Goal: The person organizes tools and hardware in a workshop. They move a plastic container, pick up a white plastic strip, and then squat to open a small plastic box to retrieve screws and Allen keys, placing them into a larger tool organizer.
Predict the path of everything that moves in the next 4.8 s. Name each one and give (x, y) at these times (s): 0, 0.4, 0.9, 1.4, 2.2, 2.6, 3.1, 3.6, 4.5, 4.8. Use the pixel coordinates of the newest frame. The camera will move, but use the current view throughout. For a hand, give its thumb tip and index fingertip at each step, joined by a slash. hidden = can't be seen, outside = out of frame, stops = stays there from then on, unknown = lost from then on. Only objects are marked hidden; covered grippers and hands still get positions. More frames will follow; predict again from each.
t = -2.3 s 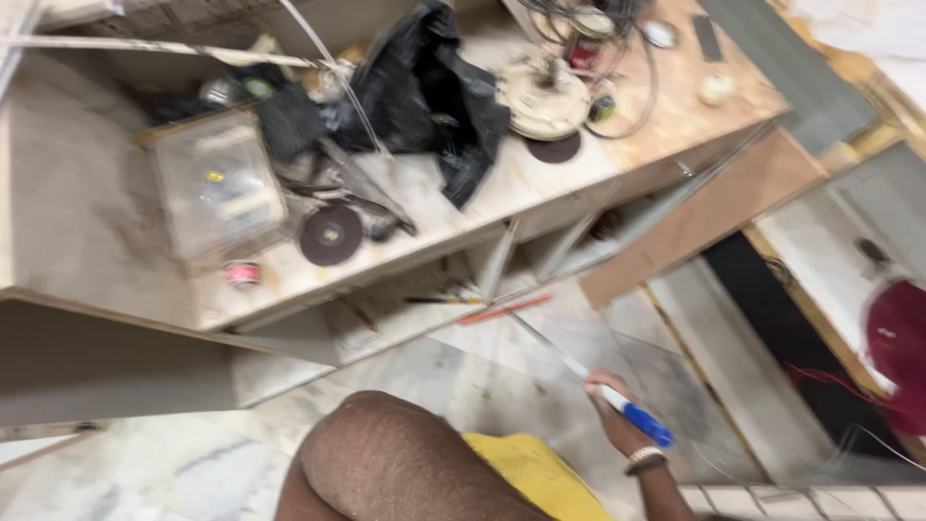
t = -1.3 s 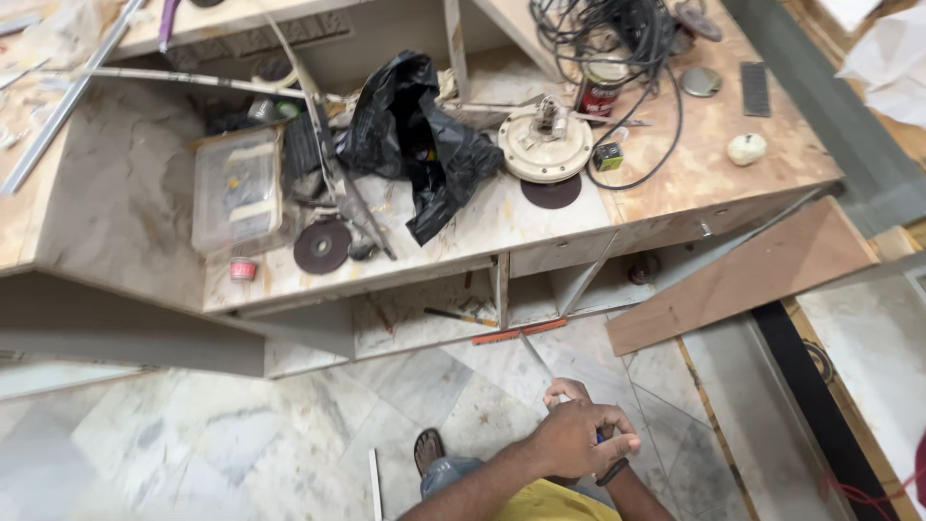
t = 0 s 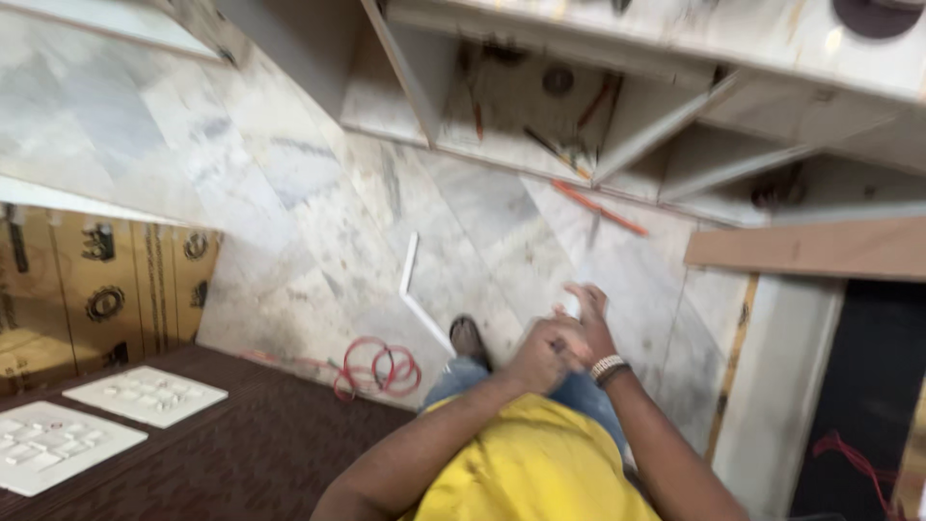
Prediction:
floor squeegee with orange blade and blue-tipped handle: (582, 275) (449, 304) (523, 286) (610, 298) (303, 259) (288, 214) (384, 178) (280, 182) (40, 60) outside
left hand: (591, 362)/(573, 360) (313, 377)/(375, 395) (508, 297)/(509, 342) (564, 312)/(540, 349) (281, 267)/(272, 286) (227, 245)/(208, 243) (340, 205)/(308, 215) (186, 204)/(159, 218) outside outside
right hand: (556, 317)/(566, 289) (421, 353)/(418, 317) (494, 310)/(495, 292) (569, 309)/(575, 293) (277, 281)/(277, 271) (317, 242)/(306, 224) (403, 205)/(402, 194) (311, 215)/(309, 205) (129, 126)/(137, 122) (173, 21)/(169, 7)

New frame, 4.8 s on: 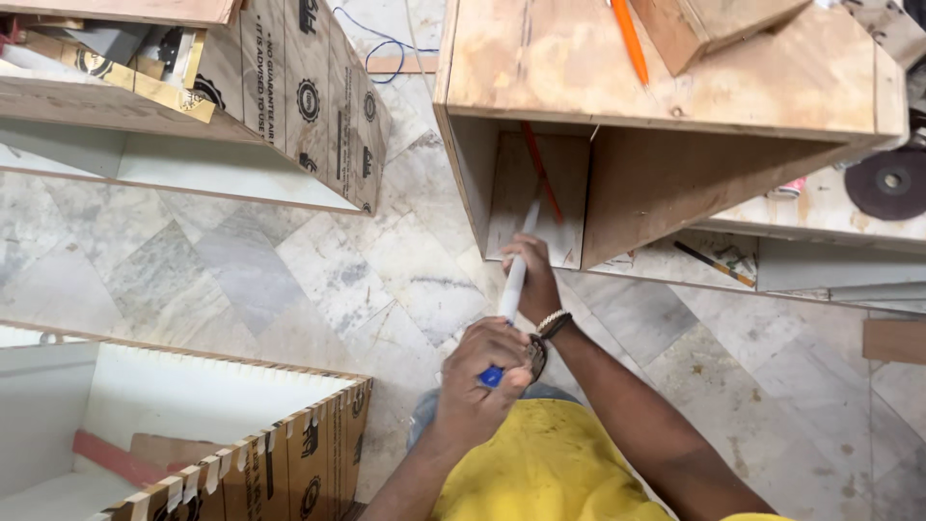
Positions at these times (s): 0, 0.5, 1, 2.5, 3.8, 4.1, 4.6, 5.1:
floor squeegee with orange blade and blue-tipped handle: (521, 255) (513, 245) (513, 219) (523, 239) (295, 287) (271, 254) (164, 190) (84, 172)
left hand: (531, 375)/(517, 371) (530, 329)/(514, 321) (514, 299)/(487, 275) (554, 239)/(528, 269) (307, 305)/(309, 307) (257, 251)/(262, 258) (182, 159)/(187, 178) (35, 119)/(33, 115)
right hand: (506, 264)/(505, 253) (506, 261)/(507, 245) (501, 222)/(499, 217) (515, 243)/(513, 248) (315, 292)/(311, 287) (299, 283)/(296, 277) (194, 211)/(194, 213) (135, 186)/(130, 175)

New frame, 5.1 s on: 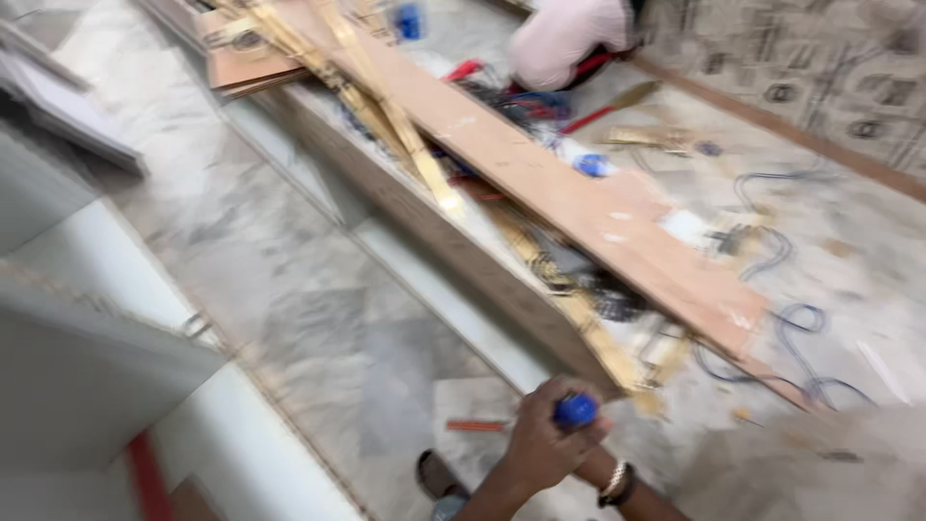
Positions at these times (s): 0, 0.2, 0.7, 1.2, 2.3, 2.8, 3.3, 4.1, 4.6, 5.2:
floor squeegee with orange blade and blue-tipped handle: (538, 420) (500, 348) (425, 305) (344, 213) (246, 170) (189, 175) (223, 91) (165, 49) (124, 22) outside
left hand: (612, 421)/(587, 391) (465, 366)/(450, 340) (383, 430)/(379, 441) (329, 313)/(332, 319) (255, 271)/(259, 280) (205, 179)/(182, 186) (210, 95)/(219, 101) (156, 92)/(161, 99) (88, 38)/(100, 43) outside
right hand: (534, 424)/(528, 400) (515, 351)/(511, 344) (431, 310)/(436, 312) (343, 196)/(357, 209) (243, 140)/(263, 157) (205, 131)/(227, 104) (199, 140)/(204, 135) (128, 14)/(141, 29) (111, 21)/(118, 23) outside

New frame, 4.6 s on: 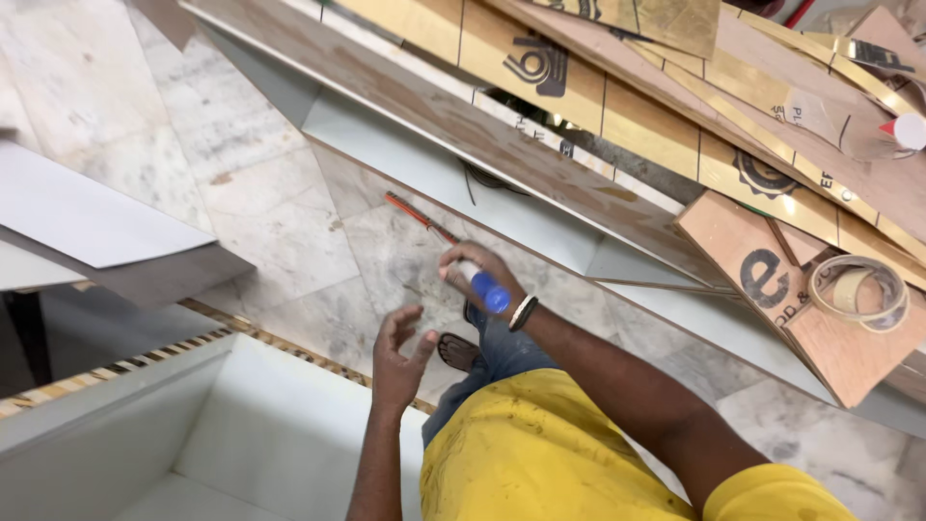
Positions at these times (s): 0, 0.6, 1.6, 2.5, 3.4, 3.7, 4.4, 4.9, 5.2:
floor squeegee with orange blade and blue-tipped handle: (463, 265) (467, 151) (423, 113) (462, 136) (535, 208) (550, 258) (783, 418) outside outside
left hand: (437, 332)/(417, 307) (496, 128)/(485, 132) (494, 104)/(487, 87) (500, 142)/(498, 142) (564, 194)/(544, 201) (574, 258)/(557, 259) (807, 428)/(783, 415) outside outside
right hand: (442, 272)/(443, 265) (652, 139)/(624, 149) (660, 169)/(653, 181) (595, 191)/(577, 197) (739, 374)/(707, 350) (787, 374)/(747, 336) (766, 477)/(757, 460) (743, 509)/(726, 481) outside/(775, 496)

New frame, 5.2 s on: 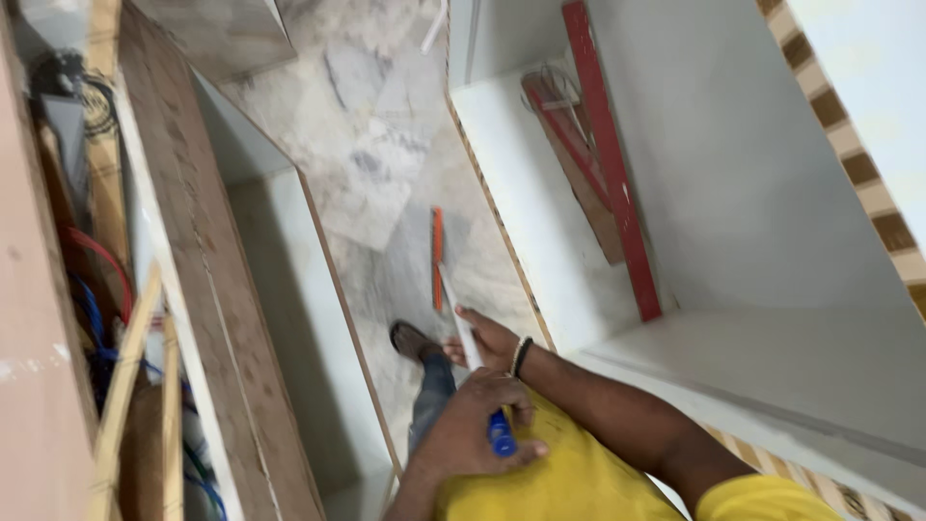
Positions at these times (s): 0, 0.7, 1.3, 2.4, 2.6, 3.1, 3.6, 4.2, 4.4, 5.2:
floor squeegee with orange blade and blue-tipped handle: (466, 336) (419, 147) (386, 29) outside outside outside outside hidden hidden hidden
left hand: (543, 457)/(519, 423) (456, 238)/(470, 219) (397, 19)/(390, 24) outside outside outside outside outside outside outside
right hand: (461, 308)/(452, 337) (435, 153)/(425, 166) (391, 62)/(385, 82) outside outside outside outside outside outside outside

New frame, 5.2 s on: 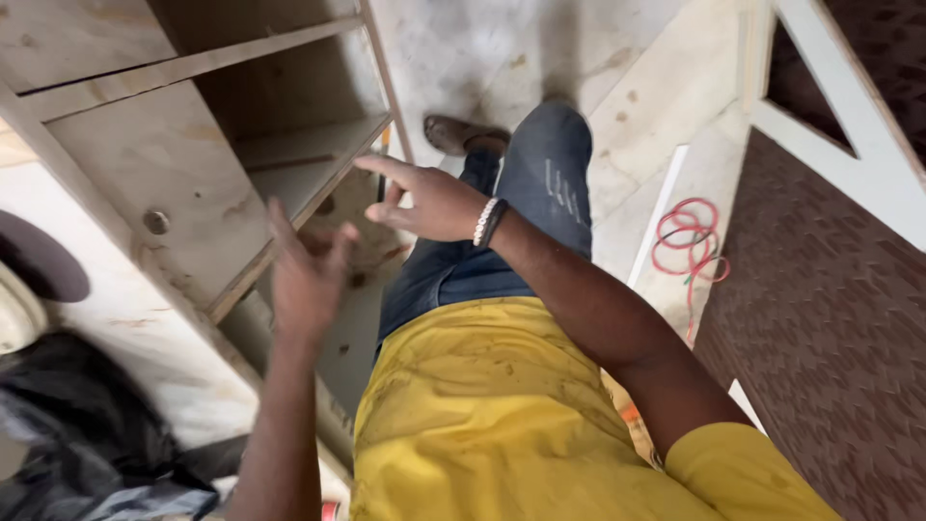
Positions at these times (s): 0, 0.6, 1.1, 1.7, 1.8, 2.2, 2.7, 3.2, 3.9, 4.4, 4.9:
small translucent plastic box: hidden hidden hidden hidden hidden hidden hidden hidden hidden (398, 27) (381, 43)
left hand: (354, 232)/(280, 202) (335, 108)/(293, 94) (375, 107)/(359, 110) (436, 146)/(442, 149) (455, 119)/(468, 116) (447, 42)/(459, 49) (432, 78)/(434, 93) (423, 84)/(431, 97) (403, 64)/(406, 79) (390, 71)/(402, 89) (362, 84)/(363, 46)
right hand: (374, 216)/(362, 157) outside (382, 97)/(387, 77) (375, 43)/(390, 32) (418, 31)/(414, 18) (329, 50)/(304, 33) (271, 53)/(247, 39) (264, 27)/(241, 8) (280, 36)/(260, 17) (355, 36)/(350, 13) (359, 26)/(360, 27)

